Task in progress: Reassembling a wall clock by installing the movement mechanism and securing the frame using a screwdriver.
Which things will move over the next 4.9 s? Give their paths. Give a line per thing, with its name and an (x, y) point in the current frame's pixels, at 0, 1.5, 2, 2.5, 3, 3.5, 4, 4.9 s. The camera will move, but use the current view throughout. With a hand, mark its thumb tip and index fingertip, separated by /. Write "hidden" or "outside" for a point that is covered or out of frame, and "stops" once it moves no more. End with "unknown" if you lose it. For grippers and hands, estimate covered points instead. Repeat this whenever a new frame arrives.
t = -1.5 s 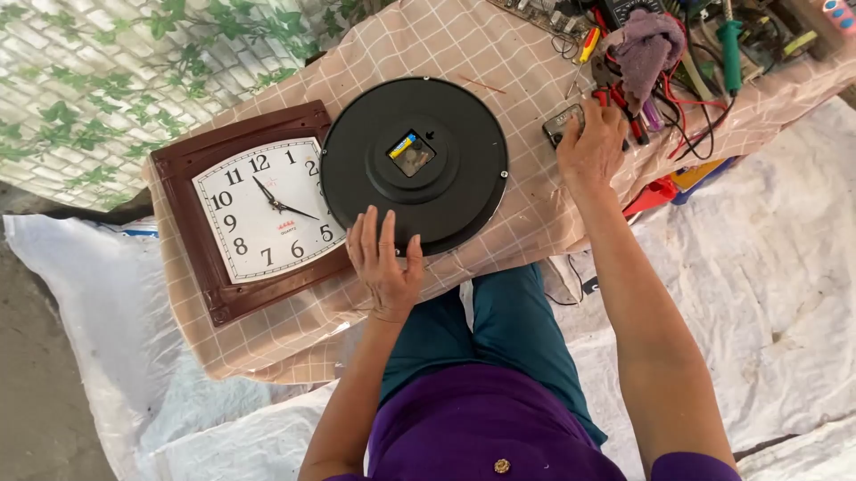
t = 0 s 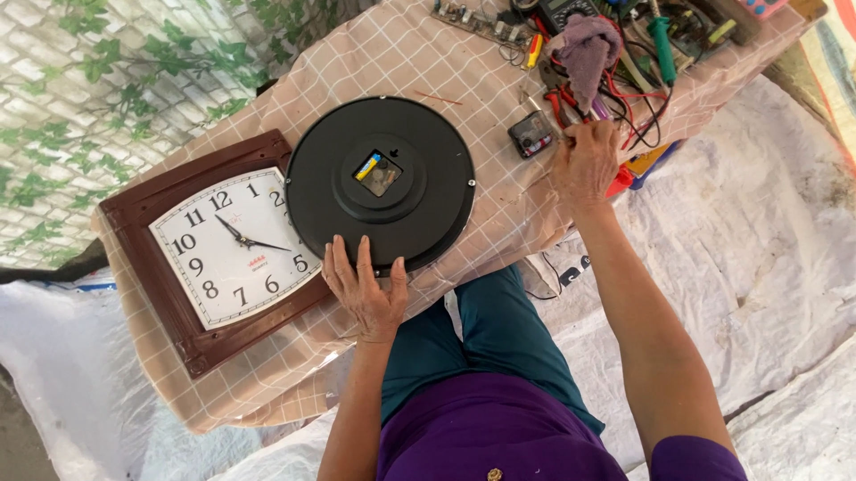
purple-handled screwdriver: (598, 107) (598, 107) (598, 107) (598, 107) (598, 107) (598, 107) (595, 107) (625, 117)
small clear-handled screwdriver: hidden (391, 228) (374, 286) (417, 237) (589, 135) (563, 101) (568, 111) (568, 111)
left hand: (399, 258)/(363, 238) (340, 264)/(332, 243) (344, 289)/(336, 273) (356, 288)/(346, 269) (371, 280)/(358, 262) stops
right hand: (562, 145)/(571, 135) (413, 214)/(410, 211) (392, 275)/(387, 271) (465, 229)/(455, 225) (607, 161)/(616, 154) (573, 127)/(579, 125) (599, 118)/(609, 103) (652, 139)/(643, 125)

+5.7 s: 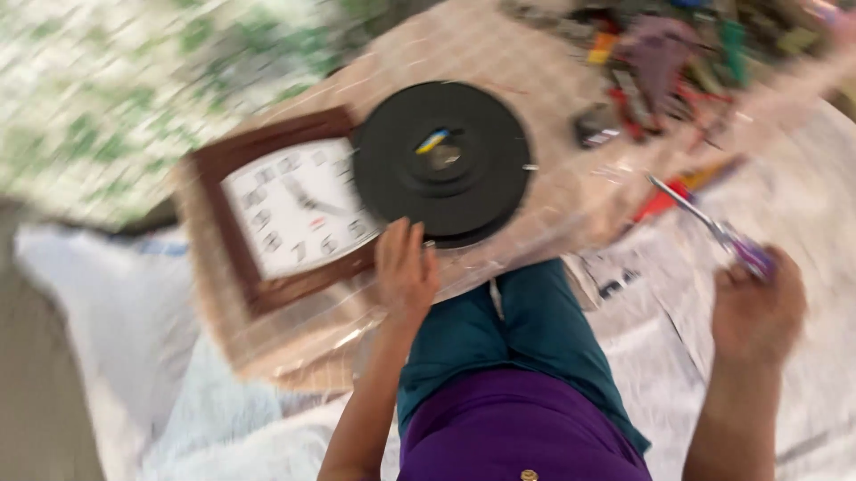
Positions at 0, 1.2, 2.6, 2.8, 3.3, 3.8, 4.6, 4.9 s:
purple-handled screwdriver: (725, 237) (447, 231) (432, 225) (424, 228) (417, 229) (410, 232) (414, 232) (410, 241)
left hand: (428, 247)/(418, 227) (448, 243)/(458, 229) (439, 239)/(446, 229) (441, 243)/(439, 208) (434, 239)/(433, 223) (430, 242)/(430, 218) (432, 240)/(421, 219) (426, 249)/(423, 217)
right hand: (780, 261)/(771, 253) (455, 218)/(451, 207) (428, 221)/(431, 195) (421, 226)/(417, 201) (411, 239)/(400, 202) (419, 232)/(399, 208) (406, 238)/(404, 209) (415, 241)/(398, 222)

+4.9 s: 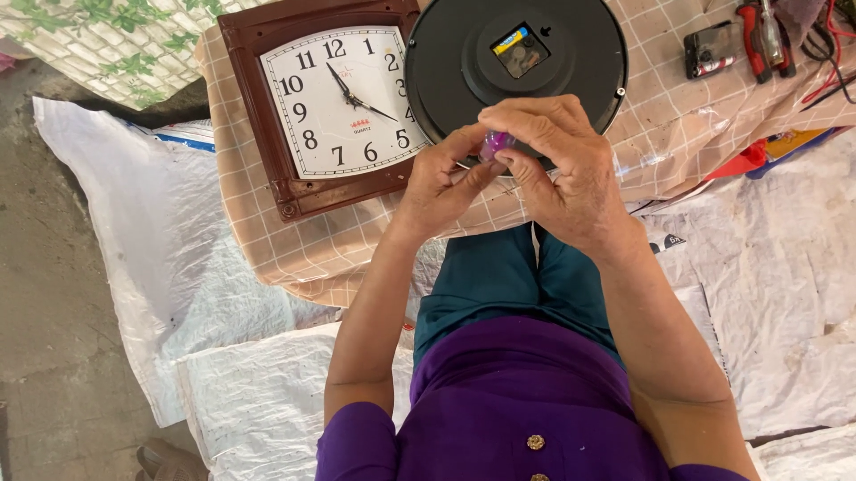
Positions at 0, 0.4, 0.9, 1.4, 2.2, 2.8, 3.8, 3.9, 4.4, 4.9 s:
purple-handled screwdriver: (495, 144) (502, 149) (502, 148) (511, 152) (506, 144) (504, 151) (510, 150) stops
left hand: (499, 164)/(501, 125) (508, 170)/(505, 126) (507, 166)/(504, 122) (504, 167)/(506, 140) (516, 167)/(510, 137) (512, 174)/(505, 145) (513, 170)/(502, 139) (513, 172)/(509, 142) (510, 168)/(506, 142) (518, 176)/(501, 146)
right hand: (501, 145)/(487, 117) (498, 151)/(489, 122) (498, 155)/(495, 120) (506, 156)/(497, 120) (503, 153)/(494, 108) (493, 163)/(486, 121) (500, 159)/(499, 117) (507, 158)/(501, 117) (508, 153)/(497, 117) (496, 169)/(491, 120)

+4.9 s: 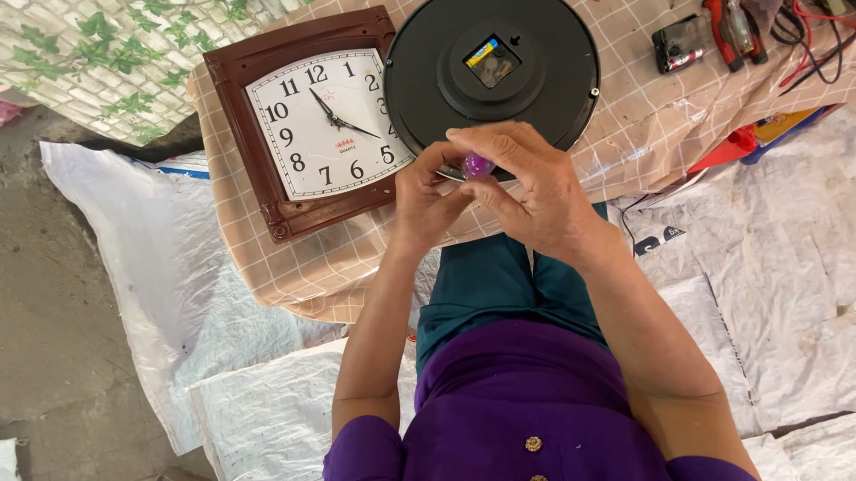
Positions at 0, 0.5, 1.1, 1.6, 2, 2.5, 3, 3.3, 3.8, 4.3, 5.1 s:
purple-handled screwdriver: (476, 166) (477, 160) (483, 163) (495, 157) (533, 160) (596, 185) (650, 193) (662, 198) (670, 198) (688, 194) (665, 203)
left hand: (493, 183)/(474, 156) (487, 179)/(474, 155) (489, 184)/(480, 150) (486, 179)/(482, 156) (459, 178)/(453, 177) (463, 184)/(454, 182) (465, 188)/(456, 194) (465, 175)/(456, 175) (467, 174)/(460, 176) stops
right hand: (465, 179)/(454, 133) (471, 174)/(463, 120) (472, 173)/(465, 124) (488, 166)/(482, 111) (538, 168)/(542, 118) (599, 192)/(617, 155) (657, 201)/(681, 175) (682, 206)/(710, 173) (680, 203)/(710, 174) (697, 203)/(725, 175) (685, 208)/(717, 179)

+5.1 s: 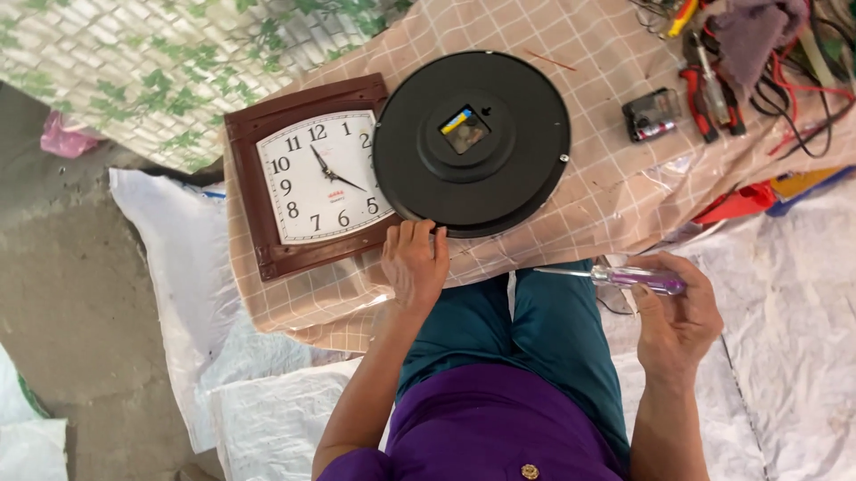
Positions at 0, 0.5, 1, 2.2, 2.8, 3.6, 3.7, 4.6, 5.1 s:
purple-handled screwdriver: (615, 277) (602, 274) (601, 276) (595, 277) (598, 279) (596, 277) (597, 278) (562, 279) (546, 288)
small silver screw: (436, 230) (437, 230) (435, 230) (435, 229) (437, 231) (435, 230) (436, 230) (436, 230) (398, 220)
left hand: (440, 227)/(433, 228) (435, 240)/(436, 229) (434, 232)/(433, 234) (436, 232)/(431, 234) (439, 236)/(433, 230) (437, 230)/(431, 241) (441, 229)/(430, 229) (439, 231)/(434, 235) (401, 220)/(398, 225)
right hand: (635, 284)/(663, 259) (624, 278)/(645, 252) (621, 281)/(646, 255) (617, 281)/(639, 253) (619, 282)/(641, 255) (621, 282)/(644, 255) (622, 283)/(646, 256) (583, 235)/(592, 213) (547, 237)/(550, 216)

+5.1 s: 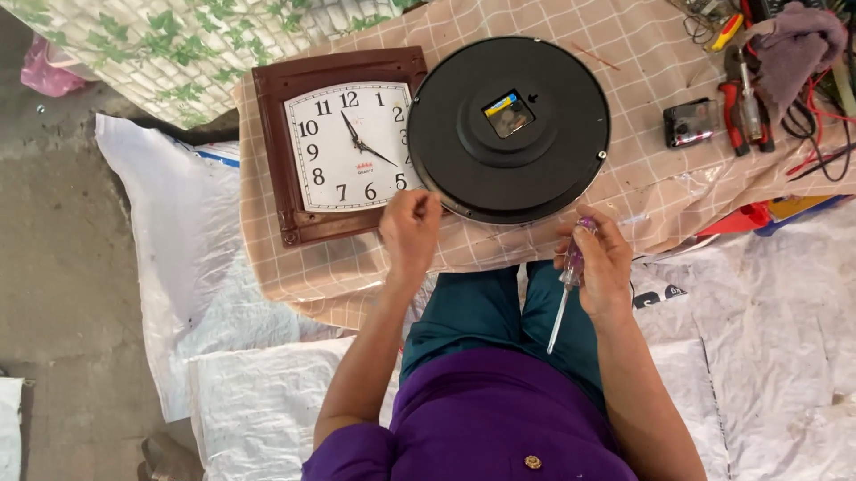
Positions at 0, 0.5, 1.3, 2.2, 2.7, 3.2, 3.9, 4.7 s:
purple-handled screwdriver: (571, 278) (576, 264) (599, 247) (606, 250) (605, 253) (610, 261) (730, 134) (708, 107)
round black clock: (508, 128) (508, 128) (514, 132) (526, 135) stops
brown square wall clock: (349, 146) (349, 146) (349, 146) (357, 129) (357, 137) stops
left hand: (436, 196)/(432, 201) (406, 123)/(412, 130) (418, 106)/(425, 117) (444, 50)/(439, 66) (443, 39)/(449, 52) (486, 169)/(462, 139) (481, 174)/(469, 149) (480, 172)/(469, 147)
right hand: (579, 228)/(583, 208) (575, 214)/(578, 200) (579, 204)/(584, 211) (594, 205)/(602, 207) (594, 205)/(602, 204) (598, 211)/(606, 203) (724, 107)/(753, 103) (711, 77)/(723, 81)

